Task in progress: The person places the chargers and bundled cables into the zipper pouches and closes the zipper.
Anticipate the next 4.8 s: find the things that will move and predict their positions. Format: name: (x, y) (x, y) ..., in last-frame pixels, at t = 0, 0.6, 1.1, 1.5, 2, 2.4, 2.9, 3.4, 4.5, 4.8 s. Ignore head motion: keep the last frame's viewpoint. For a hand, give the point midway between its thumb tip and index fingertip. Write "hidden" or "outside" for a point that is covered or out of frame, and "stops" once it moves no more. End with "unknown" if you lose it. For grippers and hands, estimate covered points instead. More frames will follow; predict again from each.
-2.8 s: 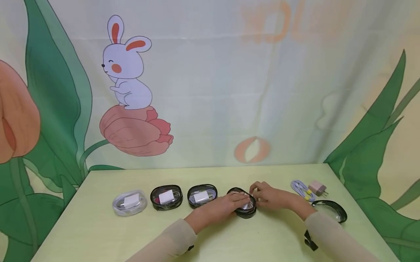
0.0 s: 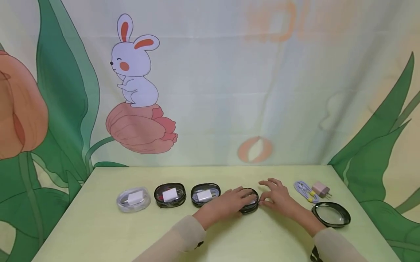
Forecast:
left hand: (239, 199) (242, 196) (238, 200) (239, 200) (241, 198) (233, 189) (232, 187) (233, 187) (239, 189) (251, 195)
right hand: (250, 197) (248, 204) (246, 197) (247, 195) (249, 207) (248, 196) (248, 197) (242, 200) (254, 195) (271, 185)

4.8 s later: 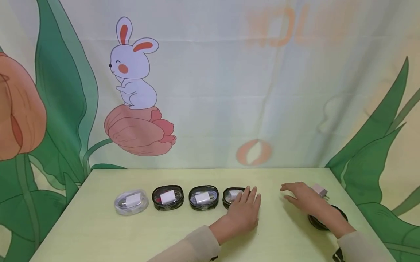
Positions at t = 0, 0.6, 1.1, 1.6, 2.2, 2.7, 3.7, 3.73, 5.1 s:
black-rimmed clear zipper pouch: (329, 218) (329, 218) (329, 218) (316, 216) (303, 214) (301, 213) (285, 206) (285, 206) (279, 202)
bundled lavender cable with yellow ends: (303, 193) (303, 193) (303, 193) (303, 193) (303, 193) (303, 193) (299, 193) (298, 192) (287, 190)
left hand: (249, 198) (278, 212) (302, 218) (296, 216) (292, 213) (293, 208) (273, 199) (274, 199) (270, 195)
right hand: (270, 187) (305, 183) (310, 184) (309, 186) (305, 189) (305, 190) (292, 190) (291, 190) (277, 185)

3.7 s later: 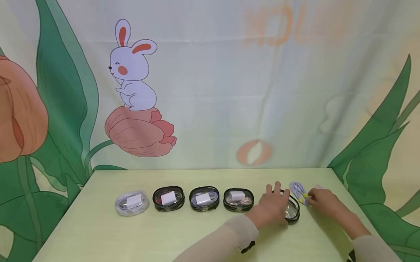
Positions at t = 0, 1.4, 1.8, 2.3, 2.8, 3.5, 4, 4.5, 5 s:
bundled lavender cable with yellow ends: (300, 193) (289, 191) (287, 191) (287, 191) (286, 191) (288, 191) (288, 196) (283, 205) (281, 205)
right hand: (293, 191) (278, 186) (277, 187) (277, 187) (276, 185) (277, 187) (277, 189) (277, 199) (274, 197)

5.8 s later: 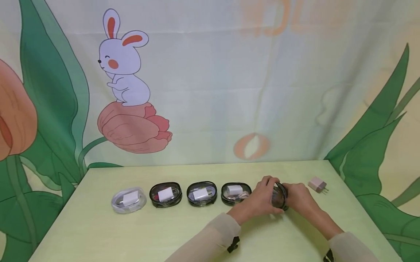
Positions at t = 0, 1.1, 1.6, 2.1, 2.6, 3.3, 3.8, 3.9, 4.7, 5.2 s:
pink wall charger: (318, 184) hidden (316, 183) (316, 183) (315, 180) (301, 185) (286, 190) (284, 190) (277, 195) (276, 197)
right hand: (269, 187) (291, 175) (300, 177) (300, 177) (299, 174) (286, 179) (273, 183) (272, 183) (265, 189) (268, 187)

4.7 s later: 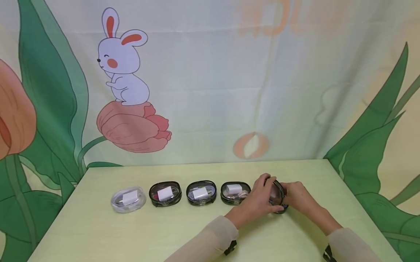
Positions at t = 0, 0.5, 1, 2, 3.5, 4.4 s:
bundled lavender cable with yellow ends: hidden hidden hidden (281, 202) (282, 192) (282, 194)
left hand: (267, 185) (268, 185) (267, 186) (267, 193) (268, 184) (265, 188)
right hand: (265, 188) (268, 187) (274, 182) (278, 180) (273, 195) (278, 187)

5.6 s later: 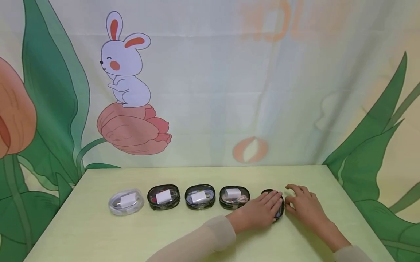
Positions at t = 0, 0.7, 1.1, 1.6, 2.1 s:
left hand: (266, 199) (263, 190) (263, 192) (267, 194) (268, 197)

